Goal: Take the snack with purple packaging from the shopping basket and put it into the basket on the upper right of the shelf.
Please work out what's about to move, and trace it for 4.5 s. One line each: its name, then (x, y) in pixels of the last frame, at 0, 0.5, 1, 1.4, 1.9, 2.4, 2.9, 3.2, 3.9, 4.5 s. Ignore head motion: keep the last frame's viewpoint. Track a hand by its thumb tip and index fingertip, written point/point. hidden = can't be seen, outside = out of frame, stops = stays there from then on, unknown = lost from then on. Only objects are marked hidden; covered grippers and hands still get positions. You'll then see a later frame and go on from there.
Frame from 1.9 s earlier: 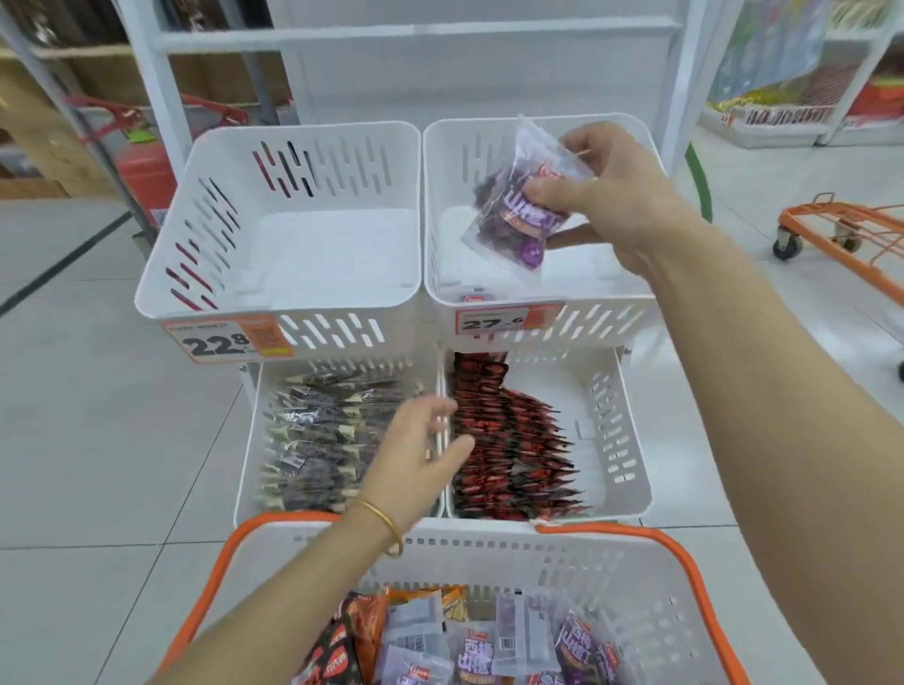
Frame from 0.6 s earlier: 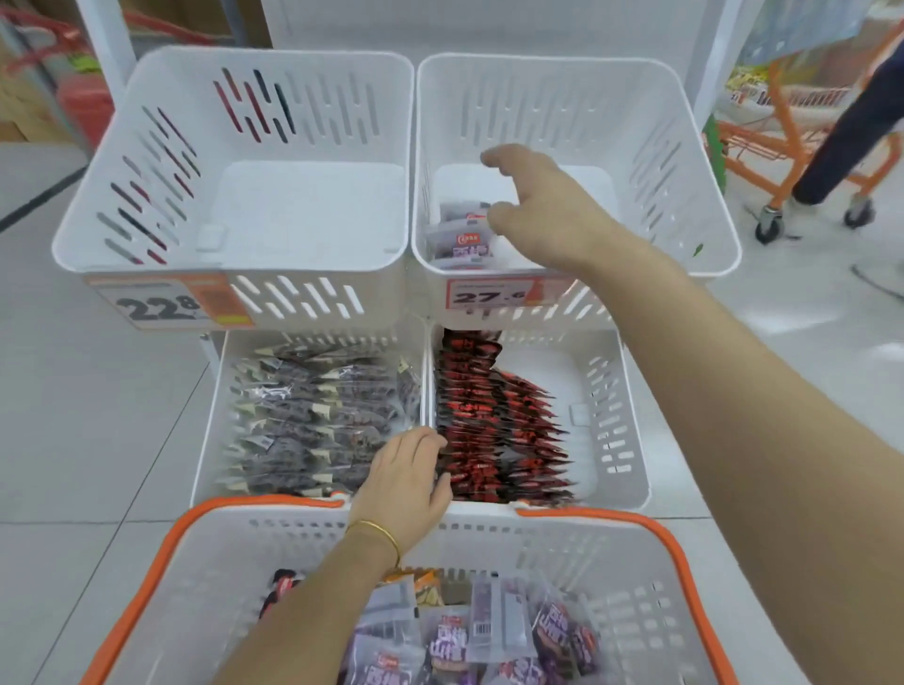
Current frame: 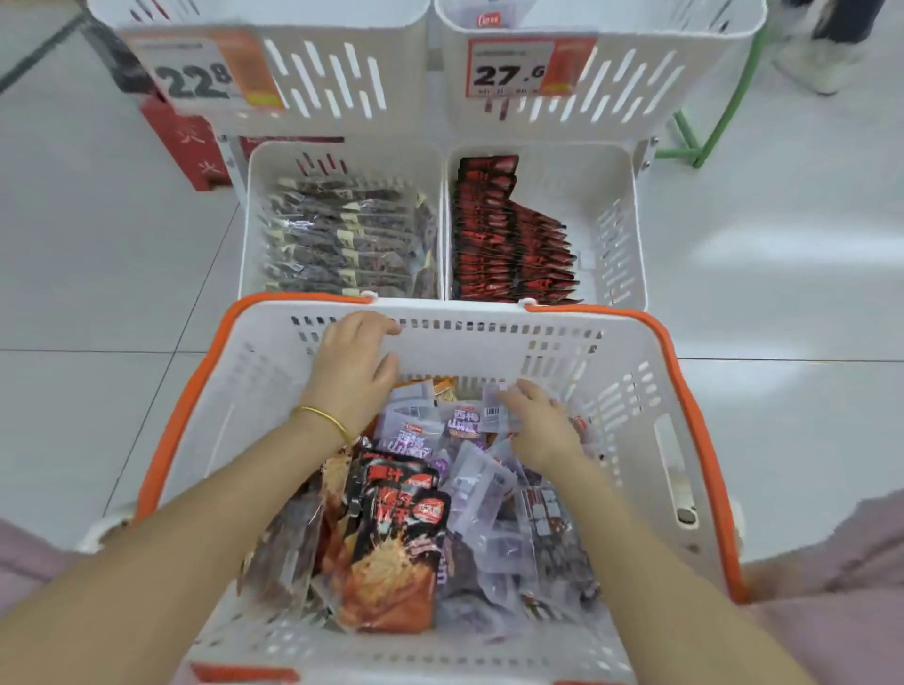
purple snack packets: (494, 412) (488, 396) (448, 383) (454, 372) (461, 368) (475, 364) (490, 349) (508, 301) outside outside
left hand: (388, 351)/(396, 327) (493, 418)/(476, 363) (453, 406)/(441, 378) (444, 386)/(425, 353) (425, 346)/(434, 352) (458, 375)/(455, 350) (497, 383)/(480, 332) (507, 326)/(453, 219) (474, 270)/(473, 251) (472, 284)/(470, 250)
right hand: (527, 429)/(496, 392) (503, 385)/(501, 377) (470, 494)/(493, 444) (505, 462)/(522, 447) (519, 416)/(474, 366) (488, 386)/(525, 332) (498, 341)/(515, 320) (507, 299)/(504, 248) outside outside

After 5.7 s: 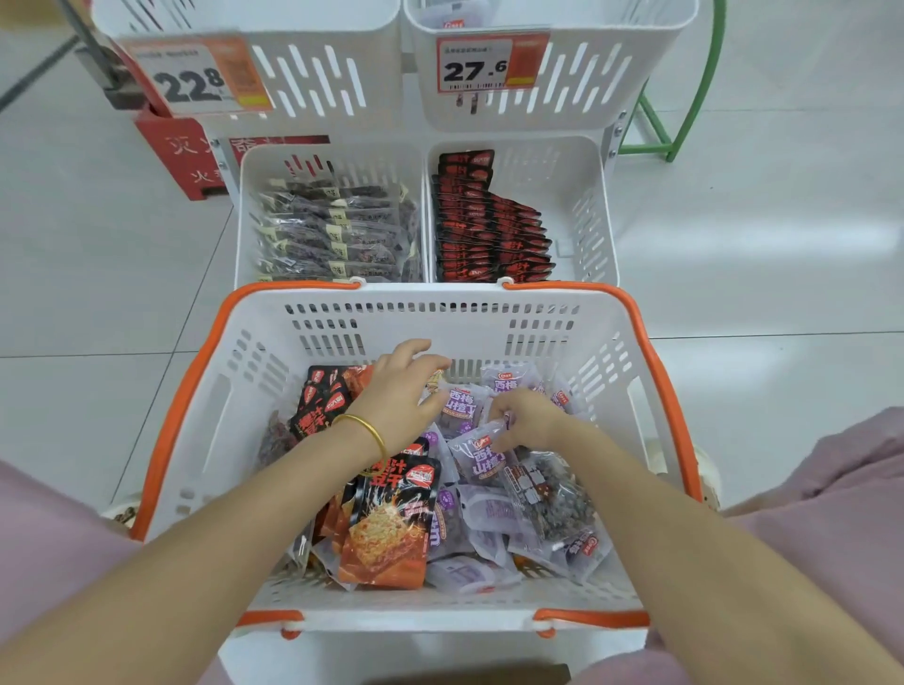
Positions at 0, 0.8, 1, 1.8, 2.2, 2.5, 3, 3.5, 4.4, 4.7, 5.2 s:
purple snack packets: (480, 451) (466, 351) (453, 349) (460, 194) outside outside outside stops
purple snack packets: hidden hidden hidden (461, 392) (461, 392) (461, 392) (461, 392) (461, 392) (458, 388) (464, 372) (454, 272)
left hand: (444, 384)/(450, 356) (473, 366)/(459, 351) (457, 353)/(449, 347) (474, 240)/(454, 183) outside outside outside (428, 156)/(416, 119) (389, 375)/(386, 367) (393, 363)/(390, 365) (410, 234)/(394, 243)
right hand: (493, 449)/(494, 424) (477, 337)/(481, 334) (482, 346)/(479, 314) (462, 168)/(469, 142) outside outside outside (533, 118)/(513, 45) (449, 385)/(469, 382) (459, 363)/(461, 360) (456, 250)/(451, 238)

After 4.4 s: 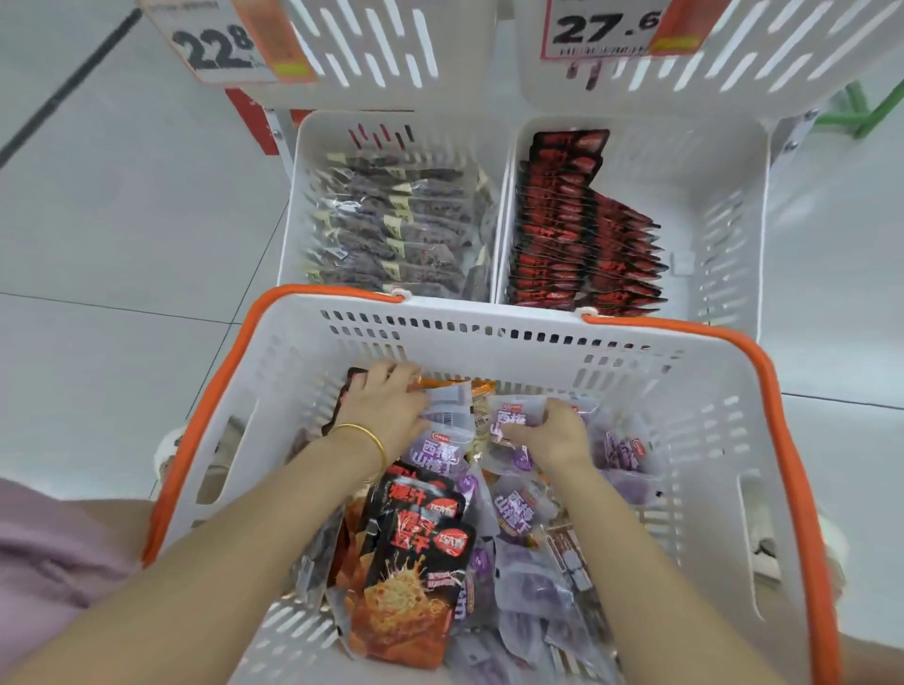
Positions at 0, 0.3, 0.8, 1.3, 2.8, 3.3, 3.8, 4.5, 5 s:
purple snack packets: (511, 431) (520, 428) (519, 356) outside outside stops
black and orange snack packets: (410, 586) (410, 586) (410, 586) (410, 586) (410, 586) (414, 586) (487, 438) (673, 163) (702, 202)
left hand: (431, 411)/(431, 395) (437, 401)/(432, 402) (463, 295)/(444, 291) (654, 119)/outside (365, 419)/(378, 349) (382, 448)/(399, 386) (500, 471)/(468, 384) (575, 267)/(557, 220) (567, 270)/(553, 230)
right hand: (501, 427)/(526, 425) (515, 418)/(519, 411) (525, 341)/(522, 303) outside (508, 432)/(482, 412) (426, 550)/(456, 515) (495, 406)/(503, 353) (721, 163)/(709, 143) (737, 210)/(724, 183)

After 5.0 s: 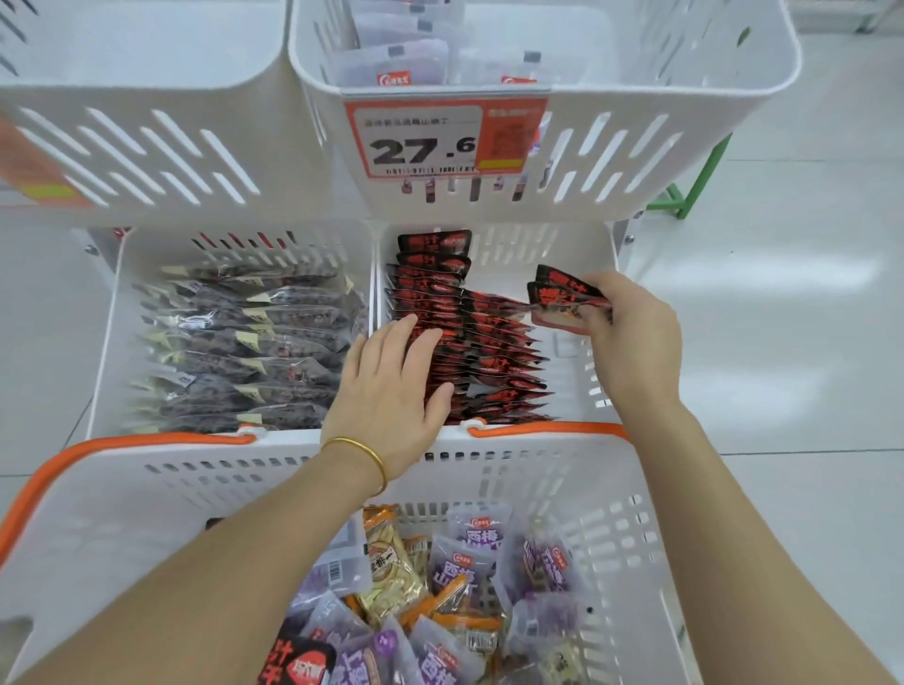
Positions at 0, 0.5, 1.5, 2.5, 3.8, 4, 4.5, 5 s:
black and orange snack packets: (565, 298) (502, 279) (496, 287) (496, 287) (496, 287) hidden hidden hidden
black and orange snack packets: (297, 662) (297, 662) (297, 662) (288, 627) (537, 260) (494, 271) stops
left hand: (445, 379)/(428, 333) (443, 380)/(430, 338) (273, 509)/(277, 460) (38, 660)/(62, 570) (466, 354)/(451, 308) (465, 356)/(449, 317) (463, 355)/(449, 322) (204, 506)/(240, 435)
right hand: (597, 303)/(581, 278) (539, 277)/(516, 259) (370, 547)/(346, 505) (210, 674)/(221, 611) (558, 259)/(547, 247) (521, 272)/(500, 263) (519, 255)/(517, 243) (344, 493)/(343, 445)

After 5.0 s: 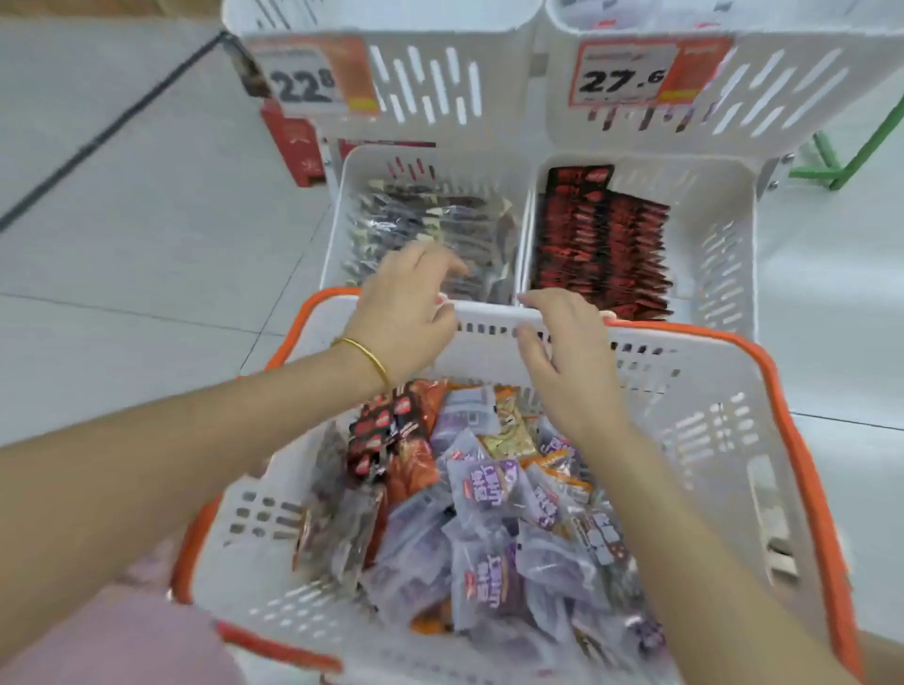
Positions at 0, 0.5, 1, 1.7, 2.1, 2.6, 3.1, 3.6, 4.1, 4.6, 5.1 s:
black and orange snack packets: (398, 438) (383, 422) (403, 435) (577, 347) (720, 192) (644, 189) (653, 188) (646, 181) stops
black and orange snack packets: hidden hidden (348, 448) (348, 448) (348, 448) (348, 448) (348, 448) (348, 448) (348, 448) (348, 448) (357, 411)
left hand: (444, 308)/(457, 277) (289, 419)/(308, 384) (331, 416)/(335, 369) (583, 361)/(563, 258) (618, 270)/(608, 215) (613, 268)/(610, 243) (615, 267)/(612, 242) (613, 267)/(609, 244) (607, 266)/(590, 253) (292, 422)/(309, 370) (309, 409)/(324, 369)
right hand: (524, 322)/(519, 299) (385, 410)/(395, 388) (431, 396)/(432, 404) (597, 339)/(593, 316) (758, 200)/(749, 181) (668, 191)/(655, 181) (660, 204)/(686, 168) (629, 194)/(668, 159) (670, 226)/(695, 181) (425, 413)/(422, 384) (392, 413)/(416, 415)

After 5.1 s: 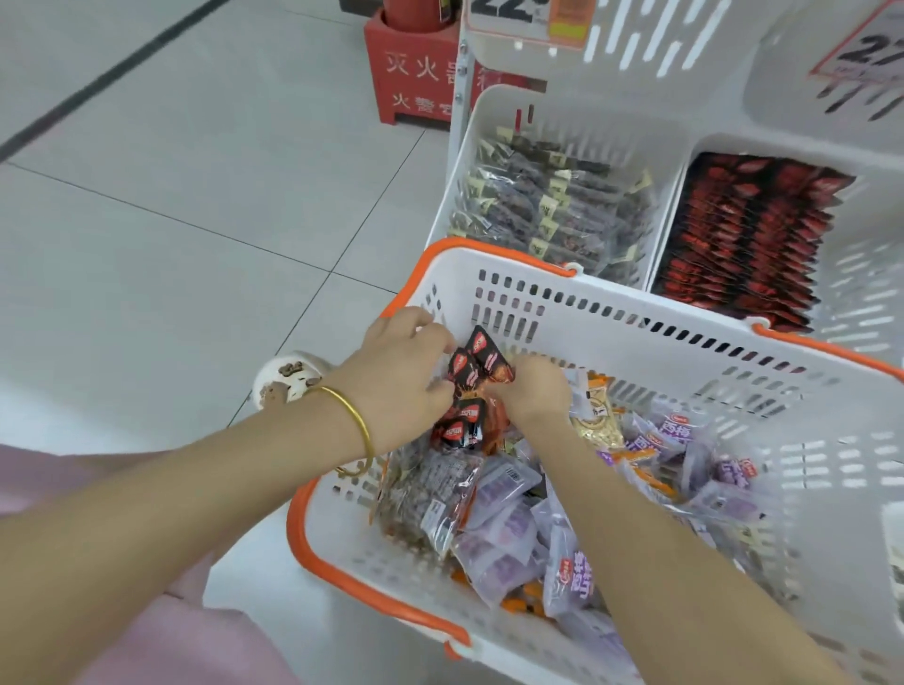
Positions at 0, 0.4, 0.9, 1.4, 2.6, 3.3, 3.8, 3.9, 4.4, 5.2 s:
black and orange snack packets: (477, 374) (612, 361) (714, 402) outside (730, 313) (885, 286) (853, 326) (846, 332) (777, 347) (751, 343)
left hand: (448, 365)/(460, 325) (613, 370)/(521, 319) (722, 401)/(716, 309) (708, 317)/(689, 282) (712, 370)/(692, 300) (769, 355)/(749, 285) (744, 329)/(735, 281) (744, 327)/(739, 279) (734, 309)/(743, 269) (746, 299)/(761, 241)
right hand: (485, 380)/(511, 387) (633, 379)/(637, 379) (760, 364)/(762, 320) outside (772, 304)/(738, 284) outside (885, 320)/(899, 313) (872, 327)/(881, 319) (796, 338)/(788, 334) (758, 309)/(815, 264)

